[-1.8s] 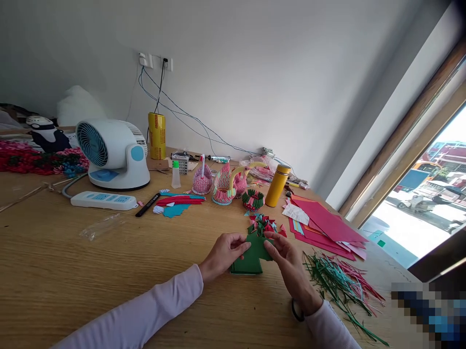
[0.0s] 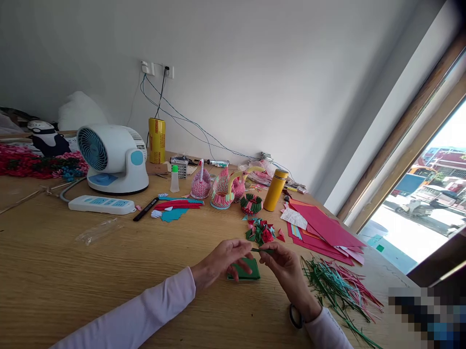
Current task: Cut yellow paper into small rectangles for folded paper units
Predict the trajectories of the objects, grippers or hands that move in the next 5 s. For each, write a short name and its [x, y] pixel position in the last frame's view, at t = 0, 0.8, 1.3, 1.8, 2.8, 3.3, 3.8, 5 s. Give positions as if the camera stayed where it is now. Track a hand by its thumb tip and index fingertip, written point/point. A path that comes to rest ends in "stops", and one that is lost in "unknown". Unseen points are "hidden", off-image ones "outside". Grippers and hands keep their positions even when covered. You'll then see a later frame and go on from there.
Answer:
small green paper rectangle: [258, 251] [256, 251] [255, 251] [254, 252] [251, 247] [262, 247] [255, 249] [250, 256]
left hand: [254, 248]/[256, 253] [257, 253]/[257, 258] [257, 258]/[257, 259] [258, 260]/[254, 271] [255, 254]/[250, 262] [245, 253]/[245, 258] [255, 256]/[249, 266] [249, 255]/[254, 253]
right hand: [261, 254]/[260, 251] [260, 252]/[260, 252] [260, 253]/[261, 243] [258, 255]/[259, 240] [270, 245]/[266, 237] [265, 248]/[265, 256] [265, 247]/[262, 255] [255, 260]/[253, 253]

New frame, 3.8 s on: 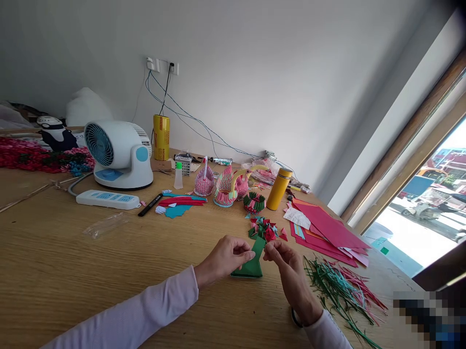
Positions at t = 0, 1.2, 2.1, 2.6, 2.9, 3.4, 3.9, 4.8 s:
small green paper rectangle: [258, 247] [253, 254] [256, 250] [256, 255] [256, 252] [257, 257] [259, 254] [260, 255]
left hand: [259, 254]/[252, 264] [253, 253]/[258, 251] [261, 254]/[260, 252] [260, 247]/[259, 254] [258, 253]/[264, 256] [261, 252]/[262, 260] [261, 243]/[263, 256] [261, 248]/[264, 258]
right hand: [269, 246]/[266, 253] [259, 258]/[257, 252] [259, 256]/[259, 257] [262, 252]/[260, 257] [261, 252]/[261, 258] [261, 253]/[262, 259] [265, 250]/[260, 249] [266, 251]/[261, 246]

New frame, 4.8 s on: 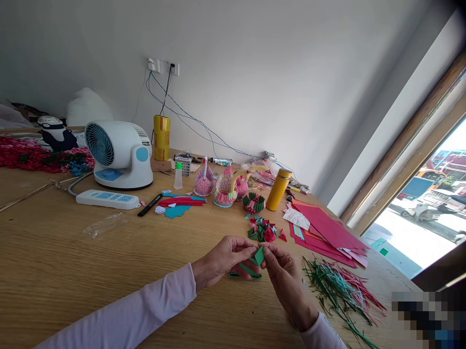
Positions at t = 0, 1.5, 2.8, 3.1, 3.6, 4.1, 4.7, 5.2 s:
small green paper rectangle: [259, 255] [257, 252] [251, 247] [251, 245] [255, 242] [257, 243] [257, 248] [256, 259]
left hand: [260, 248]/[263, 258] [256, 255]/[251, 256] [258, 250]/[257, 263] [260, 255]/[255, 261] [260, 253]/[254, 255] [257, 249]/[254, 250] [255, 248]/[251, 248] [260, 256]/[259, 262]
right hand: [265, 251]/[260, 246] [258, 254]/[254, 258] [257, 255]/[258, 256] [259, 254]/[260, 257] [260, 253]/[261, 259] [258, 254]/[261, 259] [260, 252]/[260, 253] [260, 257]/[260, 253]

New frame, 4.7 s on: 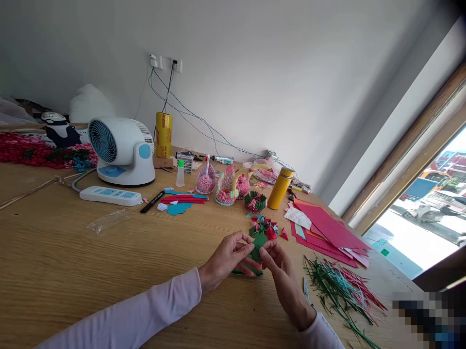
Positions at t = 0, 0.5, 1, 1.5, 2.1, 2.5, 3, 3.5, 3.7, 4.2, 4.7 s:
small green paper rectangle: [258, 246] [257, 257] [258, 257] [257, 256] [259, 257] [261, 259] [259, 251] [263, 247] [263, 249] [262, 247] [256, 249]
left hand: [258, 246]/[253, 246] [263, 254]/[261, 260] [260, 249]/[260, 259] [262, 248]/[261, 258] [263, 253]/[258, 255] [262, 253]/[263, 250] [258, 240]/[256, 243] [261, 252]/[261, 255] [263, 254]/[260, 260] [263, 253]/[260, 260] [256, 243]/[256, 246]
right hand: [262, 250]/[262, 251] [262, 255]/[262, 251] [263, 258]/[260, 259] [262, 251]/[260, 256] [264, 251]/[263, 256] [265, 255]/[262, 256] [264, 251]/[253, 260] [261, 252]/[262, 252] [261, 253]/[263, 258] [265, 249]/[270, 251] [263, 252]/[266, 258]

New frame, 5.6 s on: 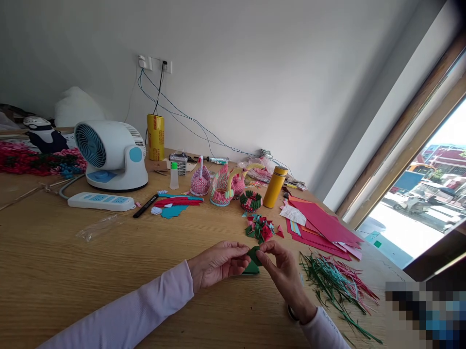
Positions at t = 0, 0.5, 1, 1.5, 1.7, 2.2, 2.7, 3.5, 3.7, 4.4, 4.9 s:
left hand: [252, 249]/[249, 253] [255, 251]/[249, 248] [255, 248]/[251, 249] [257, 251]/[255, 255] [258, 254]/[256, 259] [257, 255]/[257, 260] [255, 252]/[254, 256] [258, 247]/[255, 252] [258, 245]/[255, 251] [258, 245]/[256, 255] [258, 247]/[250, 249]
right hand: [258, 252]/[259, 254] [254, 254]/[256, 242] [254, 254]/[255, 243] [256, 254]/[255, 250] [260, 251]/[258, 254] [256, 252]/[254, 256] [255, 252]/[254, 255] [262, 257]/[251, 252] [261, 258]/[250, 252] [257, 251]/[262, 242] [257, 251]/[262, 242]

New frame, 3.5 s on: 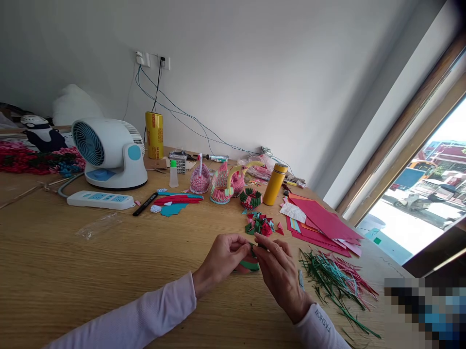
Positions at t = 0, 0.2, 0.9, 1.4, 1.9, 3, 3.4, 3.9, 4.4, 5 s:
left hand: [258, 245]/[254, 250] [257, 243]/[254, 248] [257, 243]/[255, 253] [257, 244]/[250, 247] [257, 245]/[253, 243] [254, 250]/[250, 246] [254, 251]/[248, 241] [257, 251]/[247, 241] [256, 247]/[253, 249] [258, 250]/[252, 248]
right hand: [262, 255]/[250, 249] [260, 256]/[249, 250] [257, 248]/[262, 239] [256, 249]/[261, 240] [257, 248]/[259, 246] [254, 256]/[250, 255] [253, 253]/[252, 256] [255, 249]/[260, 235] [255, 248]/[257, 237] [258, 248]/[258, 248]

